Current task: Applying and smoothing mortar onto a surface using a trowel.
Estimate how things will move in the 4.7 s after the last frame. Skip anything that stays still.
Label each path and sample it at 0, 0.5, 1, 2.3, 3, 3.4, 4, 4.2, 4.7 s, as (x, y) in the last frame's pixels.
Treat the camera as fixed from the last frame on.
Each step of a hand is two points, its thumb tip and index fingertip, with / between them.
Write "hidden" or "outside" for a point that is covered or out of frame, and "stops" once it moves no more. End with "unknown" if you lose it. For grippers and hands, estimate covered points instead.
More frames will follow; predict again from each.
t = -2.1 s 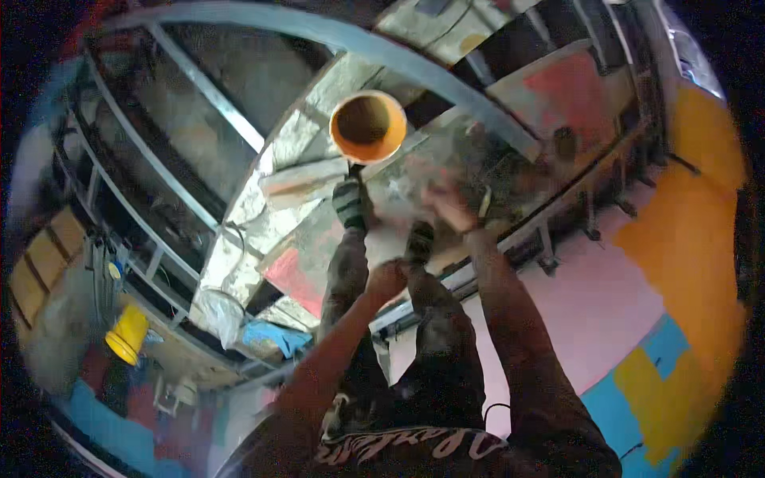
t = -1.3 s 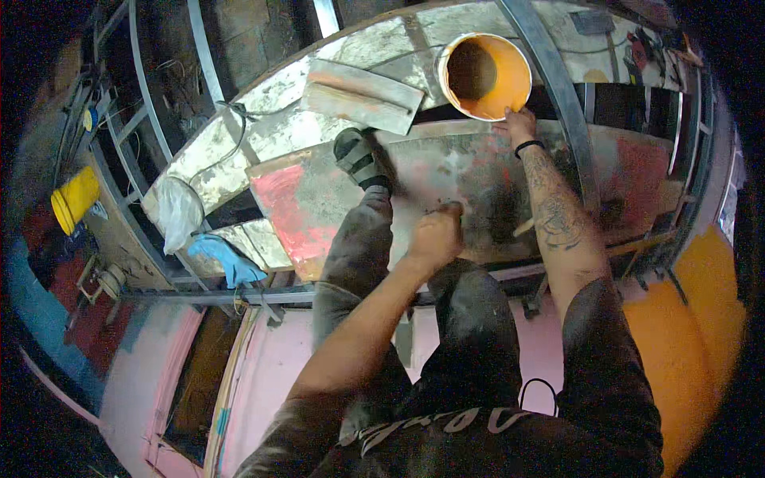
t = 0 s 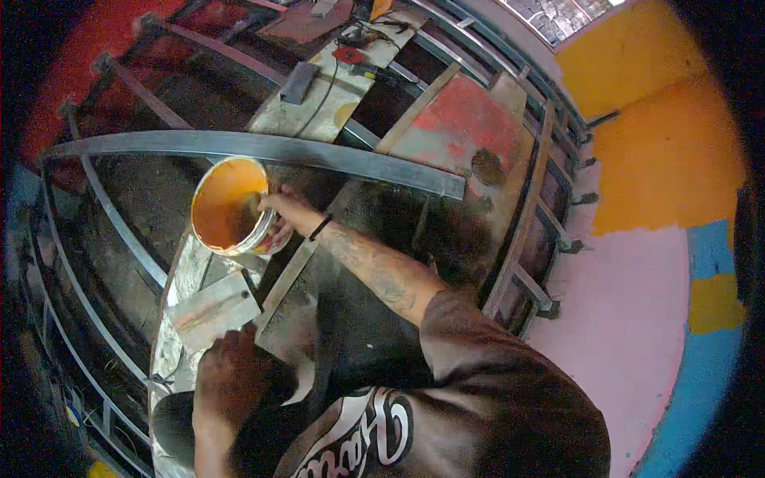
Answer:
orange and white bucket: (239, 208) (457, 169) (506, 216) (489, 211) (503, 193) (327, 125) (214, 232) stops
pointed trowel with wooden handle: (423, 215) (423, 215) (423, 215) (423, 215) (423, 215) (423, 215) (423, 215) (423, 215) (434, 256)
left hand: (260, 368)/(249, 331) (249, 379)/(235, 343) (227, 356)/(222, 322) (259, 378)/(254, 344) (293, 393)/(292, 364) (281, 381)/(272, 356) (258, 414)/(237, 383) (251, 407)/(232, 369) (264, 359)/(264, 329)
right hand: (261, 205)/(260, 211) (497, 195)/(492, 190) (516, 236)/(522, 228) (490, 228)/(500, 218) (535, 213)/(539, 205) (389, 130)/(374, 130) (234, 229)/(236, 229) (295, 231)/(296, 209) (416, 263)/(424, 263)

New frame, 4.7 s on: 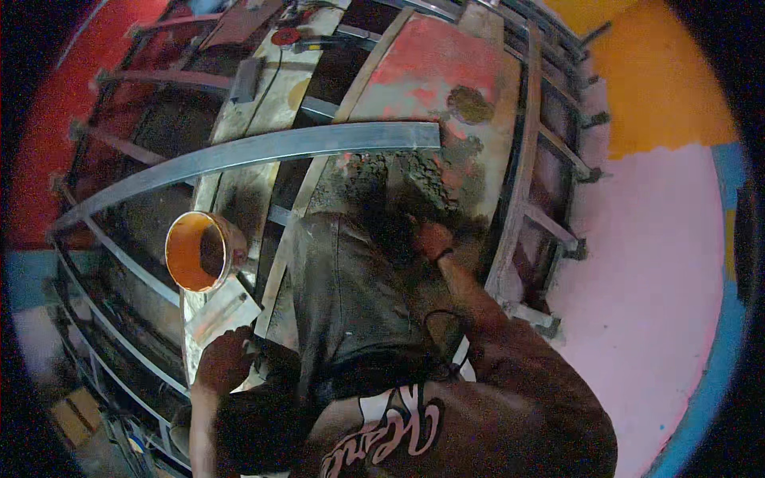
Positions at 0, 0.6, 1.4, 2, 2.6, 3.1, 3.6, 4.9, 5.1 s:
pointed trowel with wooden handle: (412, 219) (457, 312) (423, 202) (418, 233) (450, 182) (447, 176) (424, 180) (441, 166) (438, 173)
left hand: (253, 356)/(248, 330) (230, 365)/(218, 334) (256, 390)/(240, 359) (241, 371)/(231, 337) (244, 380)/(231, 347) (247, 387)/(233, 353) (257, 381)/(242, 351) (244, 397)/(231, 365) (239, 391)/(226, 360)
right hand: (408, 226)/(420, 223) (459, 321)/(453, 313) (427, 227)/(436, 220) (427, 234)/(425, 244) (456, 198)/(459, 194) (456, 198)/(456, 177) (434, 191)/(428, 175) (467, 177)/(456, 159) (454, 195)/(455, 194)

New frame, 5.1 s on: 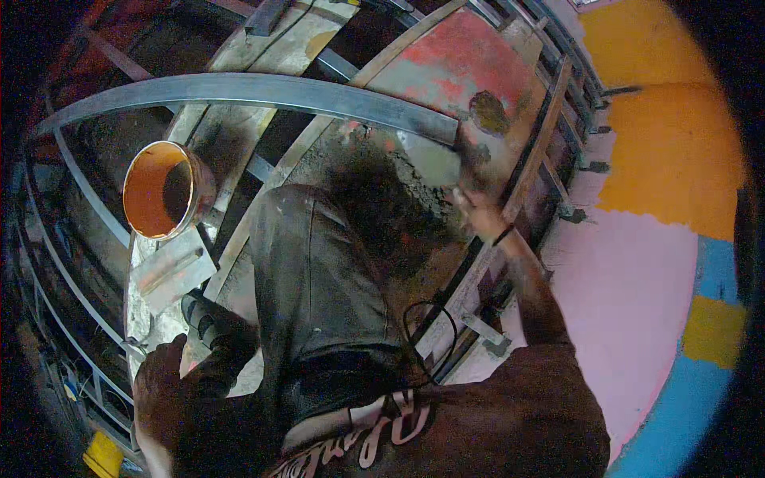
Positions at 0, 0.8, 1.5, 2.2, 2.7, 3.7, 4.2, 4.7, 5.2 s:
pointed trowel with wooden handle: (442, 171) (431, 216) (433, 194) (414, 213) (413, 250) (464, 203) (410, 159) (424, 204) (428, 225)
left hand: (189, 376)/(176, 336) (182, 376)/(168, 331) (186, 372)/(179, 329) (175, 369)/(163, 324) (181, 364)/(169, 322) (182, 378)/(170, 340) (199, 367)/(190, 325) (188, 383)/(174, 342) (187, 383)/(173, 338)
right hand: (453, 198)/(452, 196) (432, 250)/(433, 258) (433, 219)/(438, 219) (416, 238)/(415, 244) (412, 255)/(412, 258) (460, 224)/(468, 224) (422, 173)/(419, 156) (434, 225)/(442, 220) (430, 245)/(435, 253)

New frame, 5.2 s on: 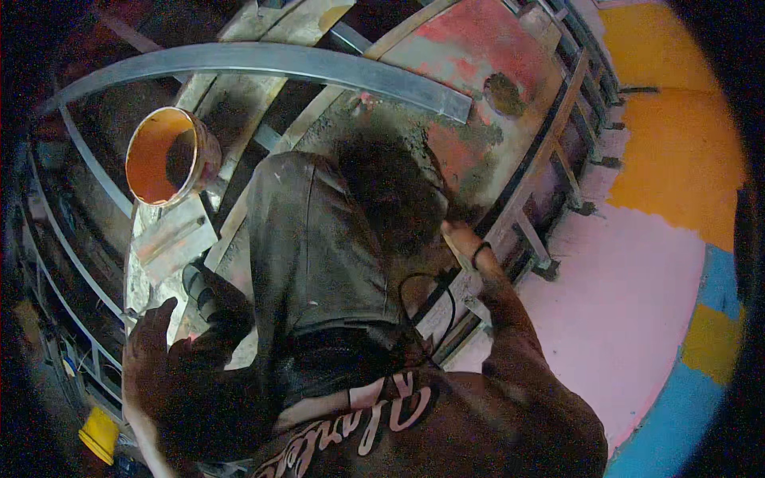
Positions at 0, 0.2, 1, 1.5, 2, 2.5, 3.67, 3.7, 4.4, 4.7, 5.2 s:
pointed trowel with wooden handle: (436, 203) (445, 191) (419, 191) (451, 189) (429, 246) (424, 219) (405, 204) (402, 194) (473, 201) (422, 192) (412, 257)
left hand: (179, 353)/(167, 304) (173, 336)/(167, 291) (179, 327)/(170, 283) (185, 316)/(183, 270) (178, 308)/(177, 265) (179, 326)/(174, 278) (177, 325)/(168, 280) (178, 324)/(168, 278) (182, 309)/(175, 266) (179, 303)/(174, 260) (177, 316)/(171, 274)
right hand: (437, 223)/(441, 231) (449, 213)/(449, 224) (420, 197)/(414, 208) (443, 210)/(452, 208) (421, 209)/(409, 218) (429, 219)/(420, 230) (405, 220)/(402, 218) (406, 212)/(402, 212) (450, 215)/(465, 211) (424, 192)/(417, 196) (405, 253)/(407, 252)

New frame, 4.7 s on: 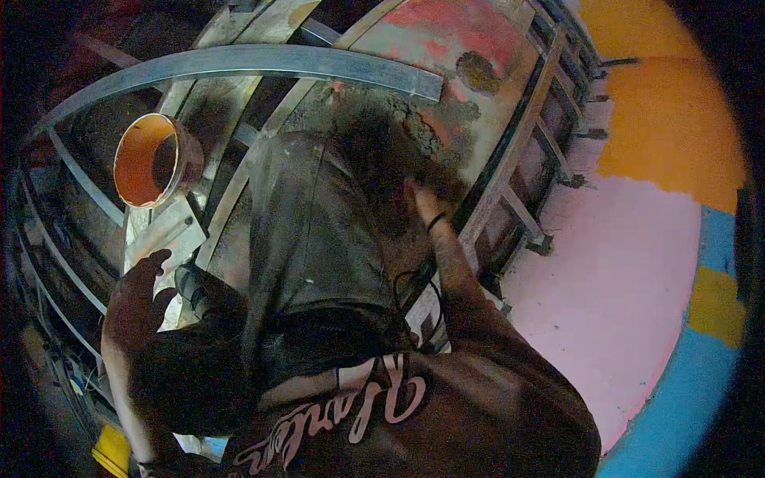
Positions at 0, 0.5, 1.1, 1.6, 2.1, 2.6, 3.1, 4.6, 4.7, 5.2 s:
pointed trowel with wooden handle: (404, 174) (401, 241) (411, 175) (393, 282) (361, 179) (407, 176) (389, 217) (449, 164) (467, 155) (425, 179)
left hand: (168, 297)/(161, 255) (167, 310)/(159, 269) (170, 313)/(163, 273) (162, 321)/(153, 287) (176, 301)/(170, 264) (178, 306)/(173, 264) (172, 291)/(173, 253) (165, 326)/(155, 284) (167, 327)/(156, 283) (175, 331)/(159, 287)
right hand: (405, 174)/(399, 179) (393, 237)/(396, 236) (420, 213)/(426, 200) (386, 281)/(386, 278) (362, 189)/(355, 198) (425, 192)/(402, 196) (382, 241)/(388, 237) (451, 190)/(461, 185) (468, 172)/(479, 166) (425, 211)/(432, 193)

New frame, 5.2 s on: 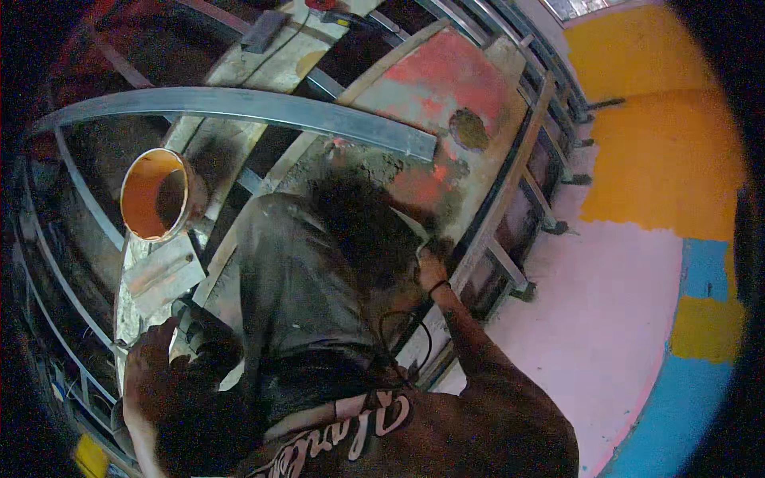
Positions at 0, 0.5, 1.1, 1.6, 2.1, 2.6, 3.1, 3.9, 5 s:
pointed trowel with wooden handle: (415, 232) (414, 195) (423, 196) (410, 151) (416, 137) (410, 193) (427, 171) (413, 209) (410, 181)
long gray metal beam: (227, 102) (227, 102) (227, 102) (219, 67) (239, 58) stops
left hand: (179, 365)/(167, 323) (185, 356)/(171, 314) (189, 332)/(182, 295) (190, 352)/(180, 315) (194, 373)/(182, 340) (176, 356)/(166, 315) (178, 348)/(174, 306) (156, 374)/(144, 337) (172, 387)/(149, 350)
right hand: (413, 263)/(420, 245) (407, 220)/(420, 217) (412, 219)/(421, 209) (407, 160)/(413, 159) (424, 154)/(425, 153) (429, 212)/(423, 201) (424, 201)/(428, 194) (422, 239)/(422, 221) (430, 189)/(408, 177)

